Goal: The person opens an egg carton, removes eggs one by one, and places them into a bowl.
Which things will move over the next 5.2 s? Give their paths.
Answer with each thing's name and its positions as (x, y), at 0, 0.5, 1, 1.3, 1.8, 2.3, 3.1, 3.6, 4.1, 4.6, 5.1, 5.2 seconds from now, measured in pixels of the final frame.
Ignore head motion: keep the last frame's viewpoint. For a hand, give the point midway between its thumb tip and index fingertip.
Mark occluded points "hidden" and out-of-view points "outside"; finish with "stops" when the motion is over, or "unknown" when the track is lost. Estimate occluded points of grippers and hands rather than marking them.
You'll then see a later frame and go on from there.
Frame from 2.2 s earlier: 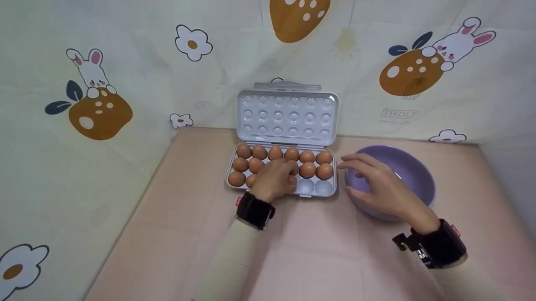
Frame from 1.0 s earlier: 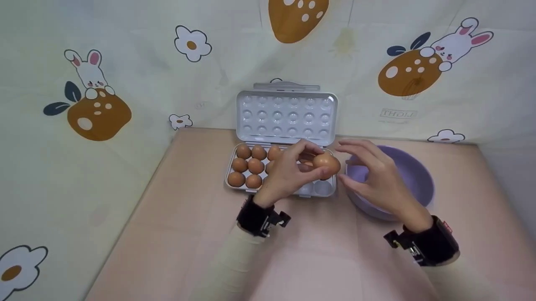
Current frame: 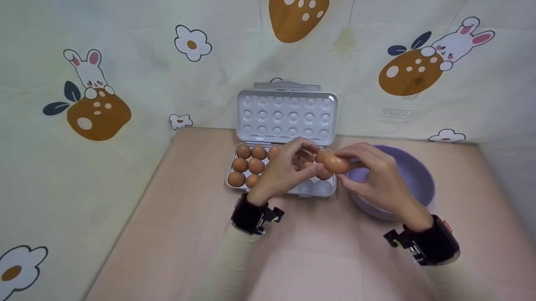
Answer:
brown egg: (337, 164) (360, 157) (377, 158) (380, 165) (380, 180) (380, 186) (377, 192) stops
brown egg: hidden (272, 183) (272, 183) (272, 183) (272, 183) (272, 183) (272, 183) (272, 183) (272, 183) (272, 183) (281, 177) (283, 176)
left hand: (317, 161) (287, 150) (280, 152) (278, 155) (279, 157) (279, 158) (279, 158) (281, 160) (278, 168) (270, 177) (269, 182) (268, 182)
right hand: (335, 168) (359, 162) (371, 165) (376, 171) (376, 185) (374, 189) (371, 191) (365, 178) (349, 174) (340, 180) (330, 185) (329, 185)

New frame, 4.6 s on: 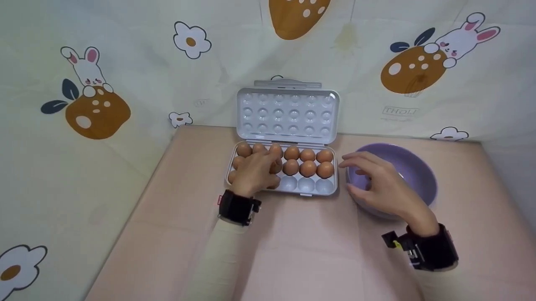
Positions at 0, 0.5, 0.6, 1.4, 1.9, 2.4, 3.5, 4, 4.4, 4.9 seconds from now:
brown egg: (273, 182) (282, 176) (284, 175) (299, 165) (323, 163) (333, 173) (381, 163) (390, 177) (395, 186) (394, 196)
left hand: (271, 175) (269, 180) (268, 181) (297, 163) (319, 161) (328, 171) (296, 159) stops
right hand: (340, 178) (330, 183) (329, 183) (331, 179) (331, 176) (327, 177) (378, 171) (388, 184) (393, 192) (388, 197)

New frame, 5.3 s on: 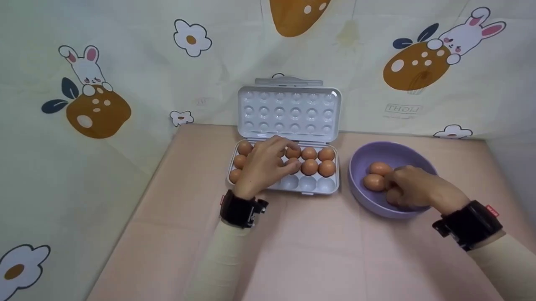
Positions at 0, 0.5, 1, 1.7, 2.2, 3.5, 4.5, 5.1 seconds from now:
brown egg: hidden hidden hidden hidden hidden (302, 164) (328, 174) (334, 170)
left hand: (294, 159) (284, 159) (270, 165) (256, 175) (254, 179) (299, 163) (324, 173) (321, 169)
right hand: (389, 196) (387, 198) (375, 180) (350, 172) (338, 177) (330, 177) (323, 178) (330, 174)

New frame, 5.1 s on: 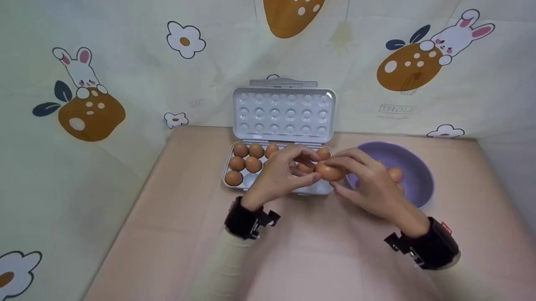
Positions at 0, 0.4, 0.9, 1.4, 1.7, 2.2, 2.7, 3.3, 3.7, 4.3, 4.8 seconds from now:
brown egg: (330, 171) (361, 152) (375, 164) (374, 185) (371, 191) (370, 194) (371, 194) (372, 195) hidden hidden hidden
left hand: (316, 170) (302, 162) (292, 159) (286, 157) (286, 157) (286, 158) (287, 158) (277, 157) (266, 161) (236, 175) (233, 177)
right hand: (326, 175) (356, 158) (374, 170) (370, 188) (363, 192) (368, 196) (363, 195) (364, 182) (351, 184) (334, 191) (333, 194)

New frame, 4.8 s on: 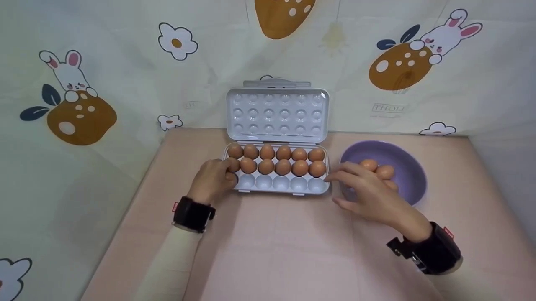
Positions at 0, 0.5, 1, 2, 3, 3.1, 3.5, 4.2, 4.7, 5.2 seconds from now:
brown egg: (231, 180) (231, 179) (242, 168) (298, 167) (328, 176) (329, 176) (338, 175) (388, 168) (395, 190) (390, 199)
left hand: (228, 178) (229, 178) (246, 169) (300, 166) (326, 176) (326, 176) (324, 175) (306, 167) (303, 167) (301, 168)
right hand: (327, 193) (329, 193) (329, 188) (334, 177) (328, 180) (327, 181) (334, 179) (385, 177) (391, 195) (383, 198)

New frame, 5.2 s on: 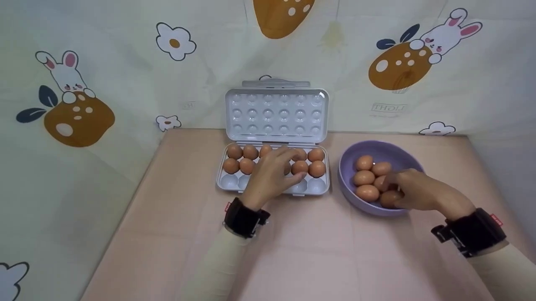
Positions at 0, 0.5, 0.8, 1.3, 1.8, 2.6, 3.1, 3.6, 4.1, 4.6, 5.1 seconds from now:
brown egg: (317, 169) (317, 169) (317, 169) (317, 169) (317, 169) (320, 170) (320, 170) (320, 165) (328, 162) (337, 167) (339, 169)
left hand: (301, 169) (301, 169) (301, 168) (301, 167) (308, 168) (317, 174) (319, 168) (319, 167) (327, 163) (333, 167) (337, 168)
right hand: (384, 198) (382, 198) (380, 191) (366, 175) (349, 173) (338, 178) (339, 179) (343, 176) (347, 169) (345, 168) (338, 173)

